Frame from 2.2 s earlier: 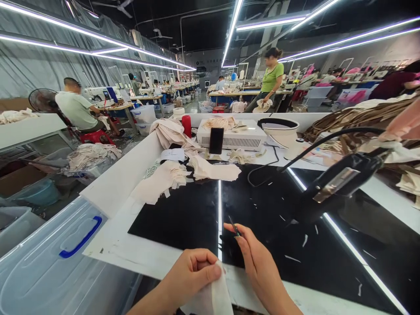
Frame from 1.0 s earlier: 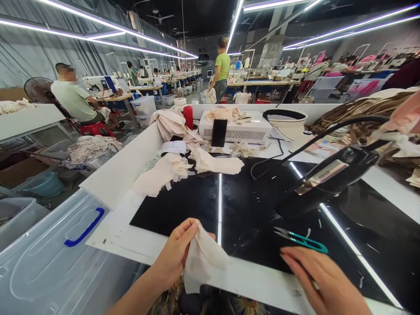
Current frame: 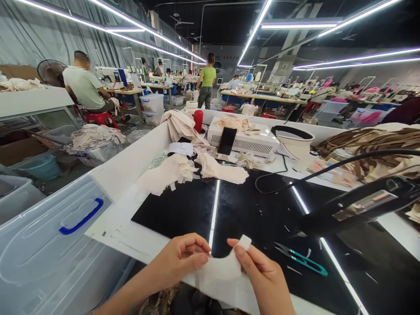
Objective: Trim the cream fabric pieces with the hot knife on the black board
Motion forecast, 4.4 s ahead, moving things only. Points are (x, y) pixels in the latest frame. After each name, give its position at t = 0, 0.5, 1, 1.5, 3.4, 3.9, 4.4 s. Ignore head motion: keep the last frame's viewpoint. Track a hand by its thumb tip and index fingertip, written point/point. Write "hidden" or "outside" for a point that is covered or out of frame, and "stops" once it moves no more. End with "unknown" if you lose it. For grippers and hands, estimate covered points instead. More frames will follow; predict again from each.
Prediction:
cream fabric piece: (220, 267) (206, 257) (204, 235) (229, 180) (223, 171) stops
cream fabric piece: hidden hidden hidden hidden (169, 177) (167, 175) (194, 246)
left hand: (213, 257)/(209, 255) (224, 230)/(221, 251) (209, 193)/(196, 210) (217, 155)/(212, 162) (169, 167)/(167, 163) (168, 163)/(166, 162) (198, 223)/(196, 225)
right hand: (234, 246)/(227, 242) (225, 234)/(216, 224) unknown

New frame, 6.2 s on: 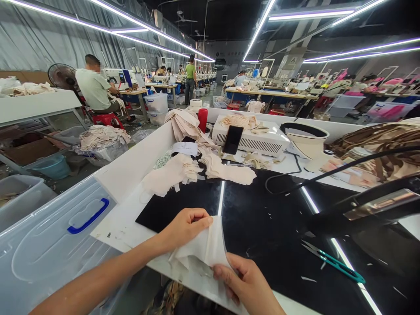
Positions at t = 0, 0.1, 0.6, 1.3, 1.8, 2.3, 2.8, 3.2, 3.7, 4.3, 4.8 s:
cream fabric piece: (205, 247) (207, 233) (220, 228) stops
black corded hot knife: (367, 208) (367, 208) (367, 208) (367, 208) (367, 208) (380, 221) (339, 224) (295, 237) (284, 236) (288, 242) (282, 239)
left hand: (213, 218)/(204, 231) (214, 209)/(208, 220) (228, 260)/(227, 245) (221, 251)/(226, 242) (230, 264)/(230, 254) (234, 256)/(233, 259) (233, 254)/(235, 262) (235, 255)/(236, 261) (237, 256)/(237, 261) (238, 252)/(238, 253) (234, 254)/(239, 260)
right hand: (215, 256)/(217, 275) (220, 247)/(221, 264) (265, 229)/(243, 209) (272, 274)/(241, 254) (308, 262)/(308, 257) (323, 230)/(365, 211) (308, 227)/(318, 206) (296, 249)/(300, 225) (289, 251)/(296, 224) stops

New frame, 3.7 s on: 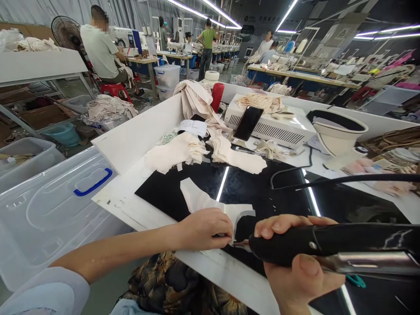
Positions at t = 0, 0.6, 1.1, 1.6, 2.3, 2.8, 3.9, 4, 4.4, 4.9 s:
cream fabric piece: (217, 208) (218, 208) (217, 210) (216, 210) (215, 210) (216, 210) (217, 220) (215, 217) (208, 209) (202, 206)
black corded hot knife: (345, 248) (349, 254) (342, 251) (333, 249) (339, 247) (333, 245) outside (419, 251) (393, 222) (398, 220)
left hand: (232, 239)/(230, 244) (233, 236)/(232, 236) (229, 237)/(233, 243) (227, 241)/(231, 245) (226, 243)/(230, 243) (226, 243)/(231, 244) (224, 252)/(228, 247) (231, 246)/(235, 243) (245, 242)/(252, 236) (239, 236)/(247, 226)
right hand: (301, 250)/(314, 221) (300, 253)/(313, 221) (299, 252)/(314, 223) (300, 251)/(315, 224) (310, 248)/(320, 221) (295, 240)/(312, 221) (341, 243)/(361, 226) (340, 228)/(367, 218) (319, 211)/(346, 203) (314, 209)/(343, 201)

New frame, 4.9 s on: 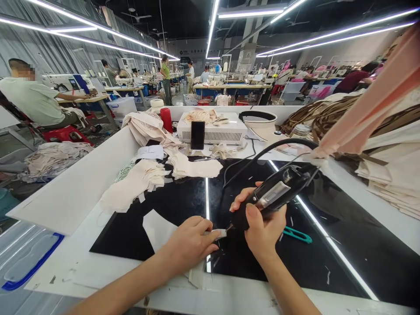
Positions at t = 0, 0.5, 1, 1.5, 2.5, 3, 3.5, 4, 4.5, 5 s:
black corded hot knife: (270, 194) (270, 194) (273, 193) (268, 194) (274, 204) (279, 206) (277, 202) (276, 203) (261, 202) (270, 202)
left hand: (215, 248)/(219, 234) (213, 246)/(219, 232) (212, 245)/(219, 233) (214, 246)/(220, 233) (213, 246)/(221, 244) (206, 244)/(213, 246) stops
right hand: (243, 200)/(258, 187) (243, 200)/(257, 189) (248, 197)/(261, 187) (244, 198)/(256, 189) (246, 211)/(260, 196) (249, 212)/(263, 197) (248, 207)/(263, 193) (247, 207)/(262, 193) (234, 205)/(247, 190) (244, 205)/(257, 192)

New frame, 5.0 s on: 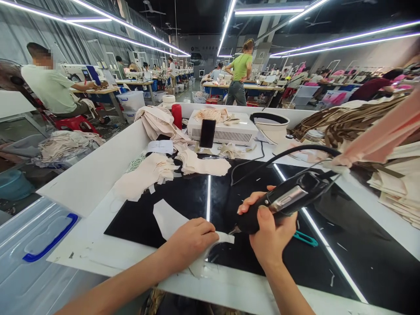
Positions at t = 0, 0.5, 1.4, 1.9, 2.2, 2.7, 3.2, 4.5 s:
black corded hot knife: (284, 200) (284, 205) (290, 209) (296, 224) (296, 228) (299, 237) (298, 242) (272, 209)
left hand: (211, 237)/(218, 241) (212, 238)/(218, 241) (203, 236)/(215, 236) (197, 240)/(211, 241) (198, 240)/(209, 242) (211, 264)/(215, 241) (216, 292)/(220, 249) (213, 295)/(219, 253)
right hand: (257, 202)/(271, 191) (255, 209)/(266, 195) (259, 213)/(272, 199) (256, 222)/(276, 209) (254, 228)/(275, 212) (251, 235)/(273, 217) (253, 243)/(271, 222) (241, 211)/(254, 196)

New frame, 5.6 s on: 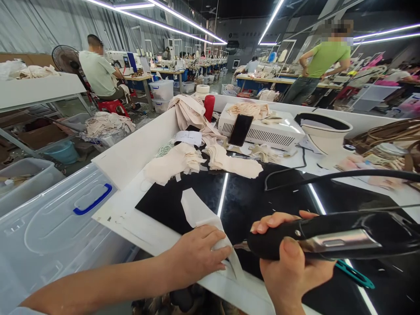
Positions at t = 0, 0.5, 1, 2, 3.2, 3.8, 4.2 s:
cream fabric piece: (209, 223) (208, 223) (208, 222) (219, 232) (230, 226) (233, 223) (233, 225)
black corded hot knife: (335, 236) (323, 226) (315, 216) (364, 235) (395, 251) (403, 257) (398, 260)
left hand: (226, 270)/(230, 251) (225, 275)/(230, 250) (224, 275)/(231, 251) (207, 231)/(218, 229) (254, 257)/(258, 263) (251, 255)/(257, 251) (250, 257)/(258, 256)
right hand: (282, 229)/(303, 215) (282, 219)/(301, 206) (273, 212)/(289, 199) (296, 225)/(310, 215) (331, 235)/(348, 225) (330, 239)/(349, 229) (328, 241)/(343, 229)

